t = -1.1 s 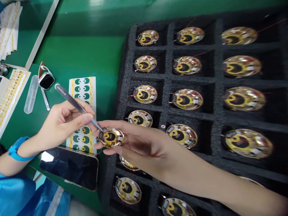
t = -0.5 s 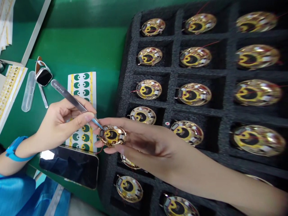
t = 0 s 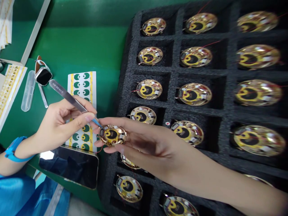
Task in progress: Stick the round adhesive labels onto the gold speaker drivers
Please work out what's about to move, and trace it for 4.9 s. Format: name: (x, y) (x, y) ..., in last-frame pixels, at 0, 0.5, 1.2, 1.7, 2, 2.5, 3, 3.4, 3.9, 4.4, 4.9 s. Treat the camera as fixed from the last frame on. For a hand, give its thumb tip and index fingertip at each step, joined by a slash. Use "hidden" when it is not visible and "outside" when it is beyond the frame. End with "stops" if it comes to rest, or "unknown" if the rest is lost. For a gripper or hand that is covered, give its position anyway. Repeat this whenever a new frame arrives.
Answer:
metal tweezers: (76, 104) (75, 104) (75, 105) (74, 110) (54, 111) (65, 110) (65, 108) (62, 103) (39, 86) (69, 85) (93, 85)
gold speaker driver: (113, 135) (113, 135) (113, 135) (114, 135) (116, 135) (119, 137) (118, 139) (116, 139) (106, 134) hidden hidden
left hand: (98, 117)/(98, 119) (97, 117)/(98, 120) (99, 122)/(100, 120) (98, 127)/(105, 128) (89, 121)/(95, 120) (87, 121)/(95, 116) (83, 119)/(93, 115) (77, 109)/(84, 105) (47, 84)/(55, 84) (78, 97)/(79, 103) (97, 88)/(95, 90)
right hand: (113, 148)/(92, 127) (116, 147)/(94, 127) (113, 141)/(94, 128) (110, 140)/(100, 129) (108, 140)/(99, 129) (107, 139)/(101, 134) (109, 137)/(101, 135) (111, 141)/(99, 132) (93, 133)/(87, 127) unknown

